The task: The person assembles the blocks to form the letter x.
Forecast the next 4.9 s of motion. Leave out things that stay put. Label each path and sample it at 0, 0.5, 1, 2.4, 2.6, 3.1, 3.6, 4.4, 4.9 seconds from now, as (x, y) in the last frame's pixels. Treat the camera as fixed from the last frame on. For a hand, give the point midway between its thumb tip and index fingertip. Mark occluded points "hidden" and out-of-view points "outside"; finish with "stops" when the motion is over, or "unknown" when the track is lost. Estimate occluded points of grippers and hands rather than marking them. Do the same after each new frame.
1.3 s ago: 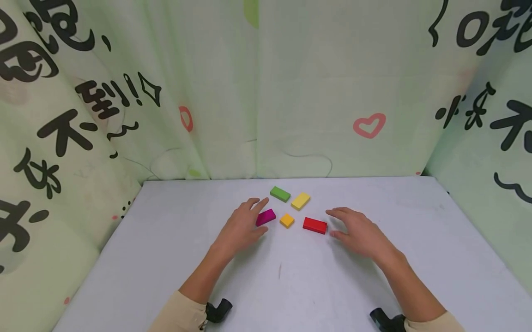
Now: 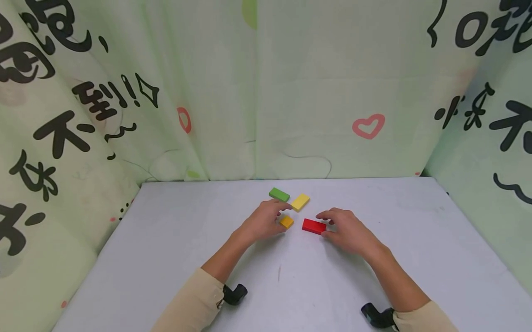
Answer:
small orange-yellow square block: (287, 221) (286, 221) (287, 222) (289, 242) (291, 247) stops
red rectangular block: (314, 226) (314, 226) (314, 226) (314, 226) (314, 226) (315, 226) (316, 232) (318, 242) (313, 248)
left hand: (297, 218) (298, 219) (299, 222) (301, 245) (302, 249) (302, 252) (302, 252) (291, 250) (291, 260)
right hand: (325, 226) (323, 226) (319, 226) (319, 226) (319, 226) (318, 226) (320, 230) (321, 241) (316, 246)

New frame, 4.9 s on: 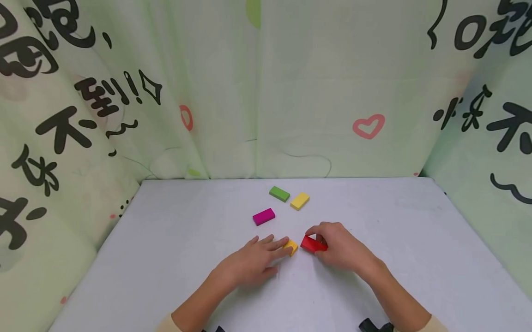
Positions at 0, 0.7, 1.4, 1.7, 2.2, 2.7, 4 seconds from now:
red rectangular block: (313, 246) (312, 253) (308, 256) (306, 258) stops
right hand: (316, 244) (314, 251) (311, 256) (309, 258) stops

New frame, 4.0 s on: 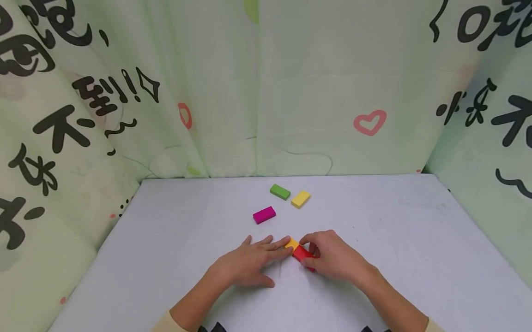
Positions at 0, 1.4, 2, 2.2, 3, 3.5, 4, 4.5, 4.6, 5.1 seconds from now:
left hand: (290, 264) (279, 247) (269, 223) (268, 217) (278, 217) (276, 218) (276, 217) (276, 217) (276, 218) (277, 225)

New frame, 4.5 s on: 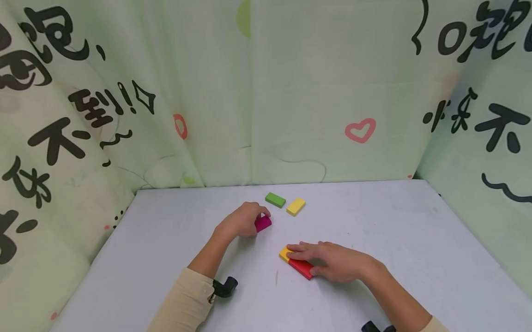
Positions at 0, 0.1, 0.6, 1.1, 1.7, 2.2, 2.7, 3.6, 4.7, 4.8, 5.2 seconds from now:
magenta rectangular block: (262, 223) (262, 224) (262, 231) (264, 240) (267, 251) (268, 260) (269, 265) (271, 268) (275, 269) stops
left hand: (272, 225) (271, 225) (272, 233) (274, 242) (277, 253) (278, 262) (280, 268) (278, 267) (284, 266) stops

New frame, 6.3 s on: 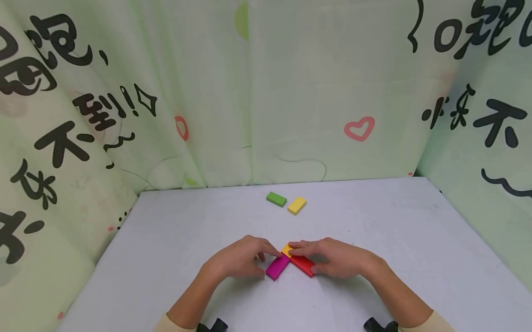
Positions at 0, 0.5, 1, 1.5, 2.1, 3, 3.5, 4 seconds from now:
left hand: (280, 263) (282, 261) (288, 259) (292, 262) unknown
right hand: (306, 259) (306, 259) (312, 247) (316, 244) (320, 235) (308, 204) (301, 204) (301, 206)

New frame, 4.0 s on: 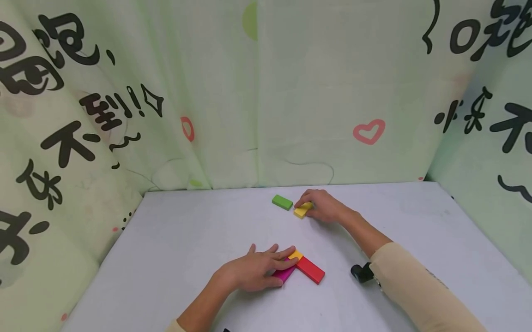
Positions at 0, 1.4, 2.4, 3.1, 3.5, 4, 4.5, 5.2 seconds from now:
yellow rectangular block: (303, 209) (305, 223) (305, 241) stops
right hand: (308, 210) (309, 222) (309, 241) (307, 246) stops

